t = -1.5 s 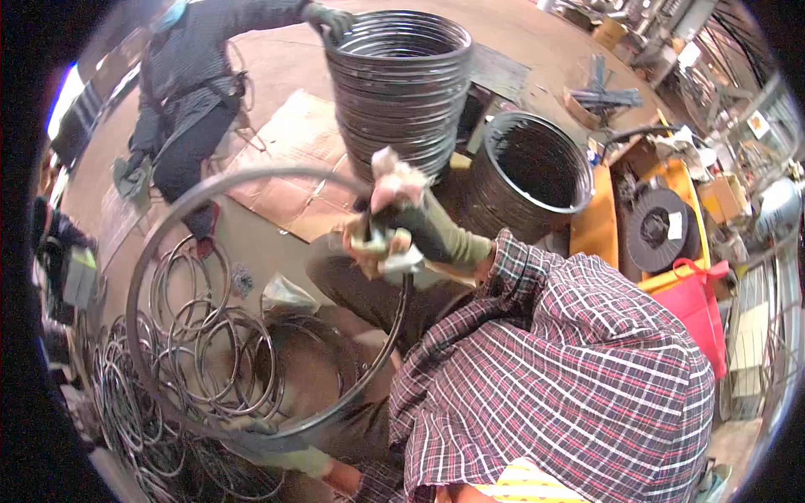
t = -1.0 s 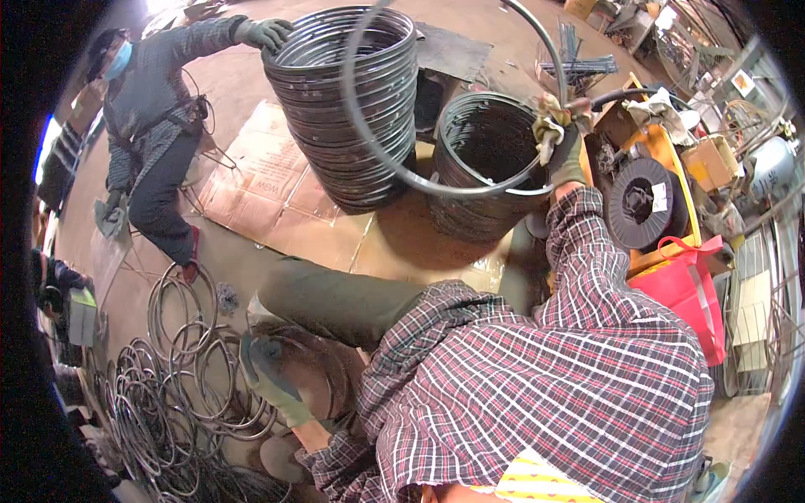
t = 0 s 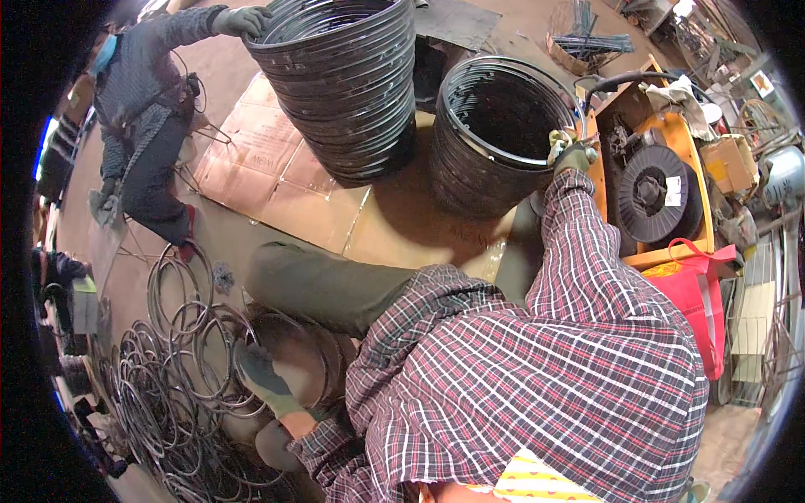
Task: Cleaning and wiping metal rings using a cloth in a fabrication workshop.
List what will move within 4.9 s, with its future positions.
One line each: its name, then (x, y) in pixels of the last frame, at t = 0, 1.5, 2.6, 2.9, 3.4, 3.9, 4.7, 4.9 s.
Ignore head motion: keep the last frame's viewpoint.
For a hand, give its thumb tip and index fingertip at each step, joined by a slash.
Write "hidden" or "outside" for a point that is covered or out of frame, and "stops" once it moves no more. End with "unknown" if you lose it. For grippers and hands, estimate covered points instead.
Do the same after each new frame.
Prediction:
metal ring: (513, 111) (517, 121) (517, 120) (521, 121) (499, 122) (524, 129) stops
crumpled cloth rag: (566, 147) (516, 170) (511, 173) (517, 174) (511, 177) (282, 280) (357, 341) (359, 339)
metal ring: (282, 362) (282, 362) (282, 362) (282, 362) (282, 362) (282, 362) (317, 376) (321, 375)
left hand: (240, 357)/(242, 342) (264, 339)/(268, 327) (277, 338)/(279, 326) (280, 336)/(280, 325) (300, 336)/(294, 328) (369, 359)/(367, 359) (377, 381)/(372, 377) (380, 381)/(375, 378)
right hand: (580, 127)/(568, 133) (529, 165)/(529, 162) (524, 169)/(524, 168) (525, 168)/(526, 167) (502, 153)/(495, 153) (292, 275)/(278, 268) (356, 327)/(340, 325) (358, 323)/(343, 322)

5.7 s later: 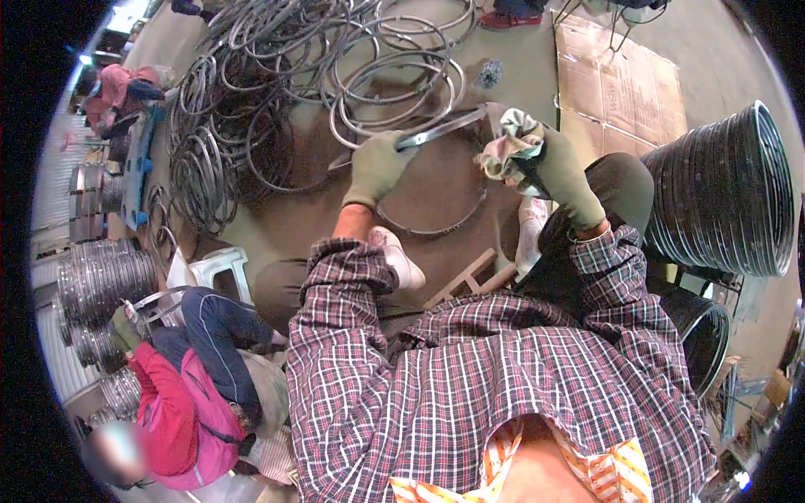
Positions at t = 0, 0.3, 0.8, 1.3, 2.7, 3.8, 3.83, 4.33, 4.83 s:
crumpled cloth rag: (512, 151) (542, 130) (545, 99) (491, 130) outside (543, 61) (545, 65) (585, 87) (625, 79)
metal ring: (409, 141) (430, 168) (423, 119) (406, 101) (432, 108) (485, 127) (485, 127) (509, 136) (512, 127)
left hand: (420, 154)/(408, 147) (382, 129)/(374, 128) (399, 131)/(394, 118) (393, 109)/(376, 96) (361, 80)/(389, 57) (505, 72)/(471, 36) (500, 79)/(464, 51) (547, 96)/(536, 70) (527, 84)/(514, 61)
right hand: (521, 159)/(519, 141) (548, 132)/(547, 119) (548, 99)/(547, 82) (496, 105)/(486, 108) (589, 15)/outside (553, 46)/outside (554, 53)/outside (585, 76)/(562, 21) (616, 77)/(623, 66)

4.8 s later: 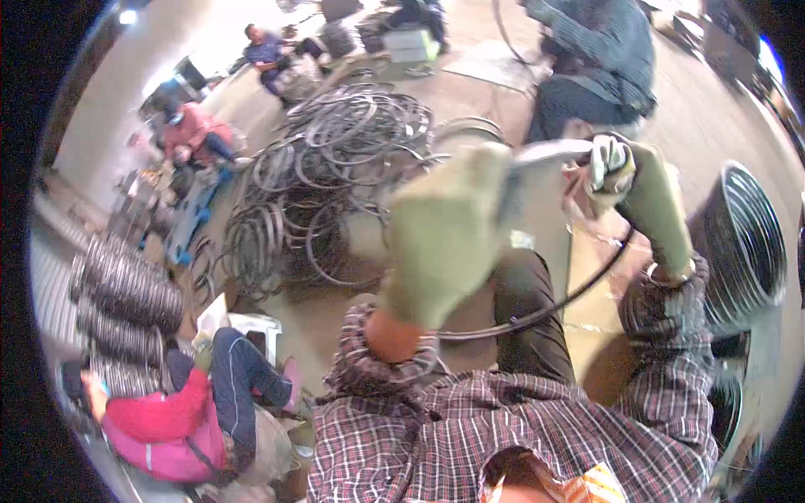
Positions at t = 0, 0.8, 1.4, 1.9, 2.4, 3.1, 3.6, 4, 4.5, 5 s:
crumpled cloth rag: (599, 174) (610, 233) (564, 265) (627, 168) (613, 192) (601, 194) (590, 125) (612, 138) (579, 148) (563, 140)
metal ring: (516, 239) (508, 239) (485, 238) (533, 220) (520, 209) (498, 204) (487, 219) (493, 212) (480, 214) (487, 218)
left hand: (506, 186)/(495, 169) (444, 176)/(425, 165) (415, 187)/(392, 172) (490, 197)/(473, 156) (451, 164)/(438, 158) (389, 180)/(385, 169) (466, 178)/(427, 147) (467, 161)/(442, 159) (422, 189)/(410, 165) (427, 162)/(418, 142)
right hand: (590, 174)/(596, 163) (606, 221)/(603, 212) (582, 258)/(575, 261) (619, 168)/(633, 145) (620, 178)/(625, 159) (605, 192)/(606, 189) (632, 139)/(627, 121) (609, 129)/(605, 104) (566, 142)/(575, 137) (559, 141)/(572, 137)

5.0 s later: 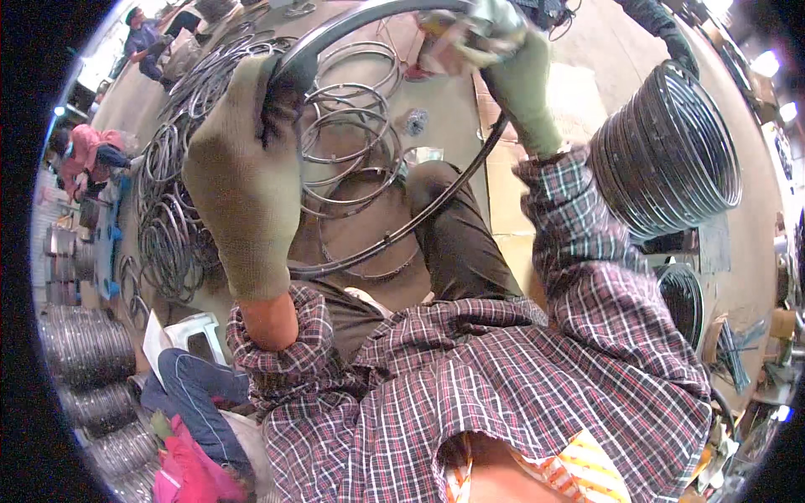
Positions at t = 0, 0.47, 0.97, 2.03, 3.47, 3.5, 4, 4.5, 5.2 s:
crumpled cloth rag: (468, 38) (488, 37) (466, 54) (490, 43) (504, 23) (490, 22) (486, 29) (497, 42) (485, 52)
metal ring: (384, 136) (356, 129) (397, 129) (414, 128) (374, 153) (368, 156) (372, 153) (374, 157) (371, 140)
left hand: (289, 84)/(275, 63) (220, 176)/(216, 163) (303, 74)/(287, 56) (298, 81)/(294, 44) (289, 125)/(230, 105) (302, 119)/(240, 96) (342, 67)/(294, 48) (349, 61)/(327, 53) (347, 66)/(337, 44)
right hand: (463, 39)/(479, 34) (485, 41)/(489, 39) (473, 49)/(476, 20) (479, 48)/(489, 14) (496, 11)/outside (486, 7)/outside (470, 19)/(471, 11) (479, 41)/(479, 24) (486, 52)/(494, 8)

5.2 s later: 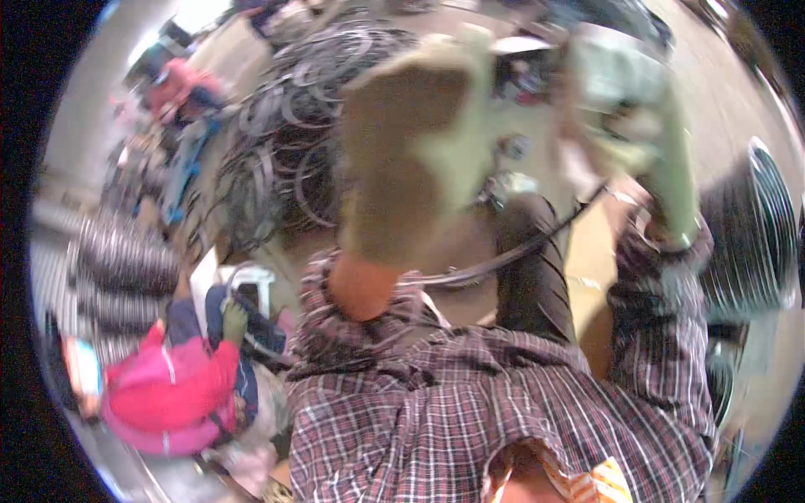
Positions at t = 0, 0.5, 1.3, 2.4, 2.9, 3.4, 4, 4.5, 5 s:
crumpled cloth rag: (610, 101) (654, 134) (610, 208) (566, 191) (602, 76) (622, 94) (651, 117) (610, 88) (637, 113)
metal ring: (491, 163) (535, 169) (522, 178) (486, 179) (534, 172) (546, 173) (555, 166) (551, 172) (533, 171)
left hand: (488, 89)/(480, 63) (498, 72)/(486, 40) (414, 92)/(418, 56) (402, 105)/(401, 78) (491, 104)/(465, 47) (495, 72)/(484, 55) (493, 70)/(487, 43) (478, 90)/(496, 43) (470, 95)/(491, 45)
right hand: (610, 100)/(626, 58) (656, 128)/(631, 100) (578, 148)/(586, 103) (570, 189)/(570, 180) (600, 78)/(606, 68) (607, 104)/(612, 56) (644, 155)/(646, 95) (613, 98)/(628, 69) (622, 119)/(620, 116)

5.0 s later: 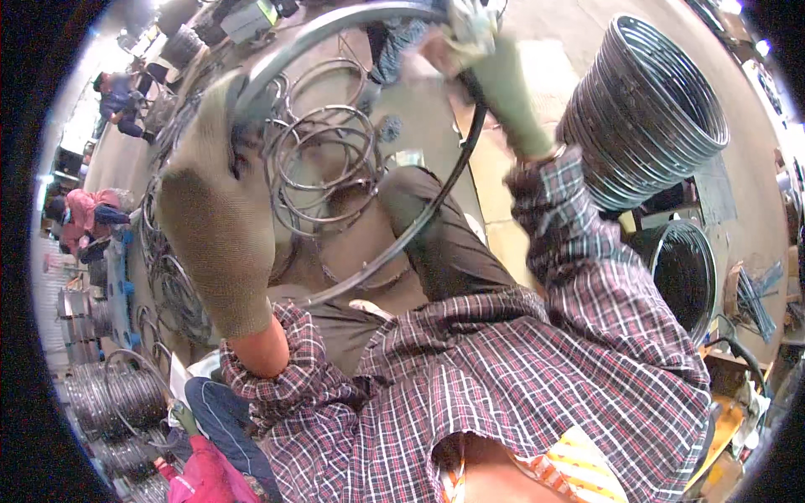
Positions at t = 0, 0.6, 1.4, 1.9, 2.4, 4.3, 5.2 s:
crumpled cloth rag: (459, 38) (462, 59) (435, 22) (480, 5) (434, 67) (438, 80) (441, 39)
metal ring: (355, 153) (337, 153) (361, 170) (378, 148) (328, 153) (332, 155) (363, 143)
left hand: (236, 130)/(230, 75) (211, 199)/(187, 168) (273, 134)/(251, 136) (308, 97)/(289, 94) (226, 140)/(215, 133) (203, 137)/(196, 111) (220, 110)/(218, 59)
right hand: (443, 52)/(443, 49) (531, 91)/(537, 103) (418, 19)/outside (473, 20)/(465, 6) (442, 61)/(434, 53) (464, 85)/(453, 53) (438, 13)/outside

